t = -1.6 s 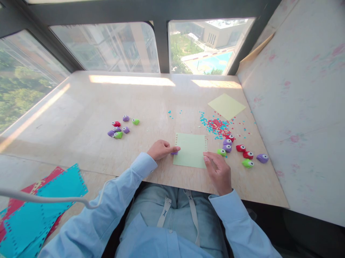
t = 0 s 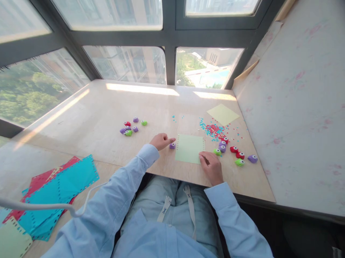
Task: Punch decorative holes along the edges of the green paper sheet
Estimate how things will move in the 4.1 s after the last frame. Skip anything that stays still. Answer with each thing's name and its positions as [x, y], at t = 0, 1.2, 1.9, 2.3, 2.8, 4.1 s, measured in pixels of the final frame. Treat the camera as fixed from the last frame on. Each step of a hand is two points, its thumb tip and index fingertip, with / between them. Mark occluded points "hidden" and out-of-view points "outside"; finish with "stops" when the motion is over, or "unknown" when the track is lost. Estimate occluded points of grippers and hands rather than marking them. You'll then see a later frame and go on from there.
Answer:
purple craft punch: [172, 145] [213, 157] [209, 151] stops
left hand: [176, 141]/[168, 143] [207, 167]/[206, 159] [200, 159]/[199, 153] stops
right hand: [202, 156]/[198, 155] [209, 159]/[211, 154] [210, 152]/[207, 147] stops

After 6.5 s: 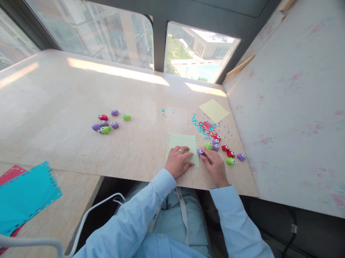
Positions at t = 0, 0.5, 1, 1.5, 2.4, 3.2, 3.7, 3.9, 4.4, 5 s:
purple craft punch: [201, 152] [198, 151] [198, 156] [198, 155] [198, 155] [198, 155] [198, 156] [198, 156] [199, 155] [216, 155]
right hand: [202, 155]/[200, 148] [200, 153]/[198, 147] [200, 158]/[198, 152] [200, 157]/[199, 151] [197, 148]/[201, 153] [195, 148]/[203, 154] [197, 151]/[202, 153] [197, 151]/[201, 152] [197, 150]/[198, 149] [215, 156]/[214, 151]

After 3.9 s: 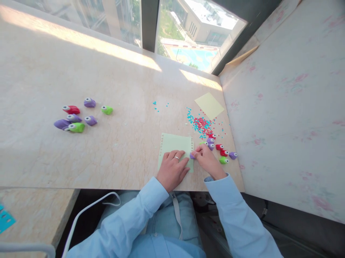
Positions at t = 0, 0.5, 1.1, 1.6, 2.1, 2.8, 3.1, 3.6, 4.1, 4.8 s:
purple craft punch: [192, 156] [193, 155] [211, 155] stops
purple craft punch: [61, 125] [61, 125] [61, 125] [61, 125] [61, 125] [57, 136] [59, 135] [53, 139] [63, 132] [145, 156]
left hand: [188, 168]/[188, 161] [188, 168]/[187, 161] [187, 168]/[187, 163] [186, 166]/[187, 162] [100, 141]/[98, 135] [71, 137]/[56, 126] [71, 134]/[60, 125] [60, 134]/[59, 133] [71, 132]/[63, 129] [145, 163]/[146, 148]
right hand: [193, 152]/[196, 152] [194, 152]/[193, 149] [211, 158]/[209, 152] [197, 162]/[194, 160] stops

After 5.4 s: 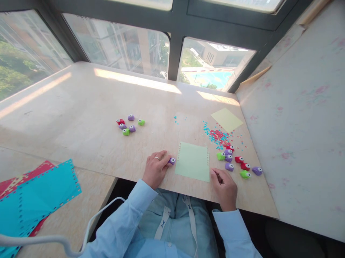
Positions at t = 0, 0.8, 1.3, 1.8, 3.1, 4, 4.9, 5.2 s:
light green paper sheet: [193, 161] [193, 161] [189, 160] [190, 160] [193, 161] [204, 159] [200, 159] [199, 159]
purple craft punch: [171, 161] [172, 160] [172, 160] [172, 160] [173, 161] [178, 157] stops
left hand: [168, 162]/[172, 157] [184, 181]/[186, 177] [185, 179]/[184, 170] [184, 175]/[184, 170] [172, 163]/[175, 157] [176, 159]/[179, 154] [177, 159]/[182, 155] [177, 160]/[182, 155]
right hand: [213, 171]/[211, 171] [210, 176]/[212, 167] [210, 173]/[207, 167] [212, 174]/[211, 168] [207, 162]/[204, 162] [218, 162]/[217, 160] [213, 161]/[211, 161] [213, 161]/[210, 161]

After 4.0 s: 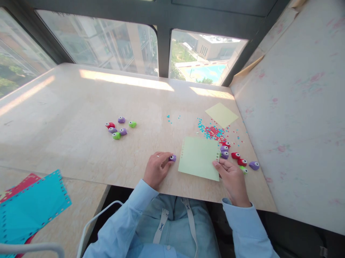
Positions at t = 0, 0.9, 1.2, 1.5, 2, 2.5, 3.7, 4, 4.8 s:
light green paper sheet: [200, 158] [196, 158] [195, 158] [197, 158] [194, 155] [191, 159] stops
right hand: [214, 161]/[213, 159] [209, 160]/[207, 160] [208, 160]/[206, 160] [209, 160]/[207, 160] [206, 158]/[204, 157] [204, 161]/[201, 161] [204, 159]/[203, 158] stops

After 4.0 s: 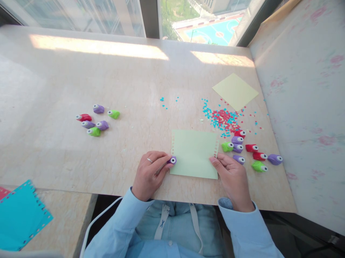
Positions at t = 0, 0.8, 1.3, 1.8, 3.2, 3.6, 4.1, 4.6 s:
purple craft punch: [172, 161] [172, 160] [172, 160] [172, 160] [174, 159] [174, 157] [170, 162] [163, 157]
left hand: [171, 164]/[174, 158] [171, 163]/[174, 158] [171, 165]/[172, 156] [170, 165]/[171, 158] [174, 154]/[163, 164] [174, 154]/[168, 162] [175, 153]/[163, 159] [166, 163]/[162, 157]
right hand: [211, 157]/[208, 153] [210, 157]/[208, 153] [219, 159]/[219, 154] [209, 167]/[205, 162] [221, 166]/[217, 164] [223, 167]/[217, 164] [217, 169]/[210, 166] [217, 168]/[212, 166]

